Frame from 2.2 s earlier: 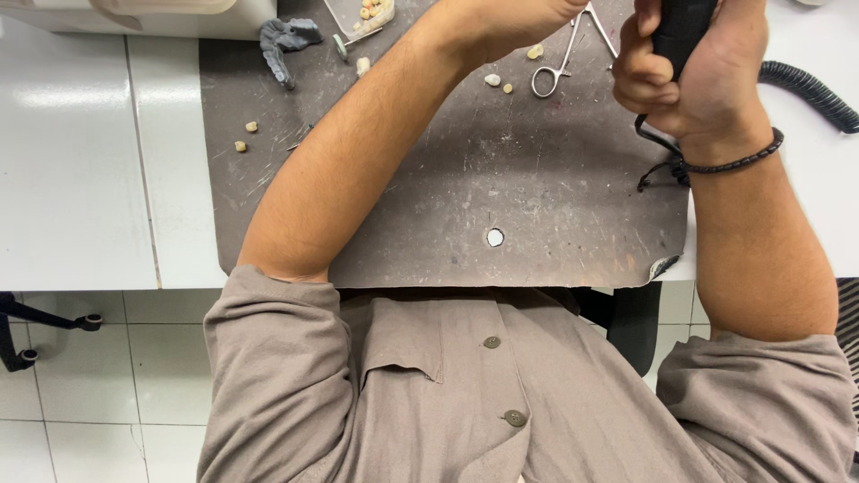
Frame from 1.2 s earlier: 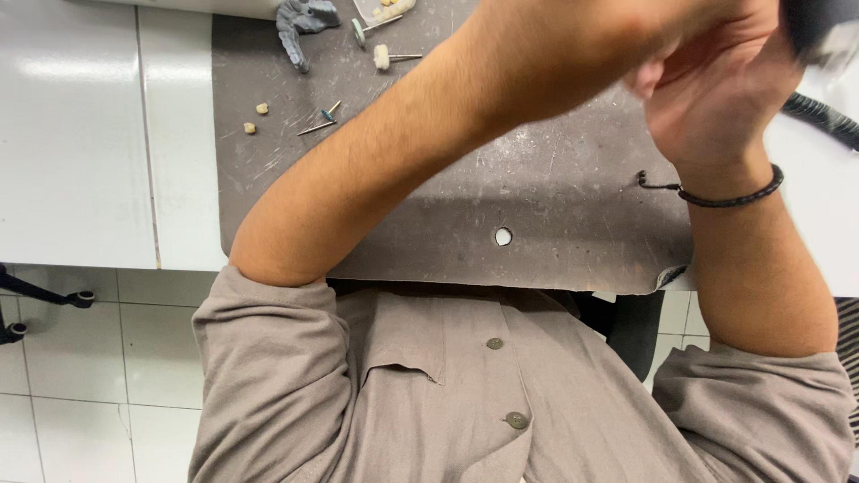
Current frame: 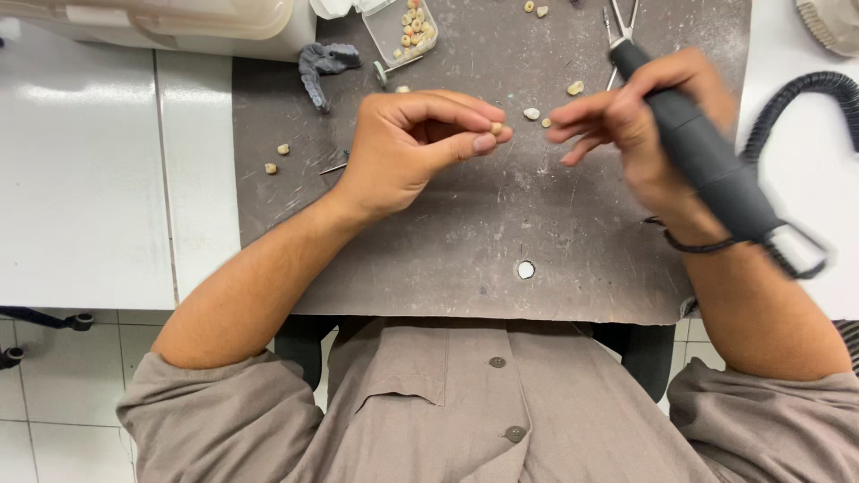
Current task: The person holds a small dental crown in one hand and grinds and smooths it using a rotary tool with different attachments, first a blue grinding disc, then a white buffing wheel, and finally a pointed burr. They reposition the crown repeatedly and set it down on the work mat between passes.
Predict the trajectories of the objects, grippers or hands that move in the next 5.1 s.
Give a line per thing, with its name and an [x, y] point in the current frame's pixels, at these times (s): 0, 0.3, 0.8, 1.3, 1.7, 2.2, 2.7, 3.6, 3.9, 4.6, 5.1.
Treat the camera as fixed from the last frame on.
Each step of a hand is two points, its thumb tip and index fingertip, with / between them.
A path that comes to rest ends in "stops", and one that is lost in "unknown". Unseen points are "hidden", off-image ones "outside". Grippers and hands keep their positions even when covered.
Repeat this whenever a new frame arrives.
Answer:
black rotary tool with coiled cord: [701, 150] [629, 209] [626, 225] [628, 219] [621, 226] [621, 232] [630, 229] [665, 307] [673, 295] [666, 274] [665, 270]
small ivory dental crown: [497, 129] [512, 176] [523, 196] [519, 197] [516, 199] [519, 206] [520, 214] [524, 225] stops
left hand: [486, 139]/[492, 127] [492, 176]/[500, 166] [503, 202]/[519, 187] [502, 208]/[511, 198] [504, 211]/[510, 197] [507, 215]/[518, 214] [510, 226]/[519, 220] [512, 241]/[516, 225] [508, 231]/[519, 230] stops
right hand: [620, 112]/[636, 91] [539, 185]/[599, 160] [537, 215]/[592, 182] [542, 202]/[587, 170] [539, 213]/[584, 179] [533, 220]/[579, 185] [546, 229]/[579, 179] [556, 264]/[578, 231] [555, 243]/[578, 209] [548, 238]/[564, 204] [548, 242]/[563, 208]

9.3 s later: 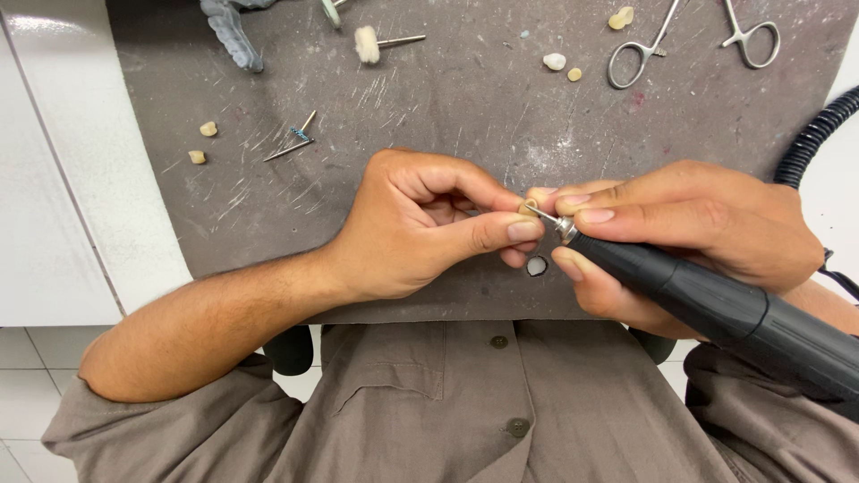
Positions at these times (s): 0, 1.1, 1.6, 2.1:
black rotary tool with coiled cord: [718, 303] [737, 315] [712, 284] [720, 288]
left hand: [513, 226]/[522, 220] [510, 232]/[527, 232] [511, 210]/[522, 202] [511, 211]/[523, 205]
right hand: [566, 244]/[591, 204] [577, 267]/[611, 223] [560, 230]/[585, 191] [566, 234]/[591, 197]

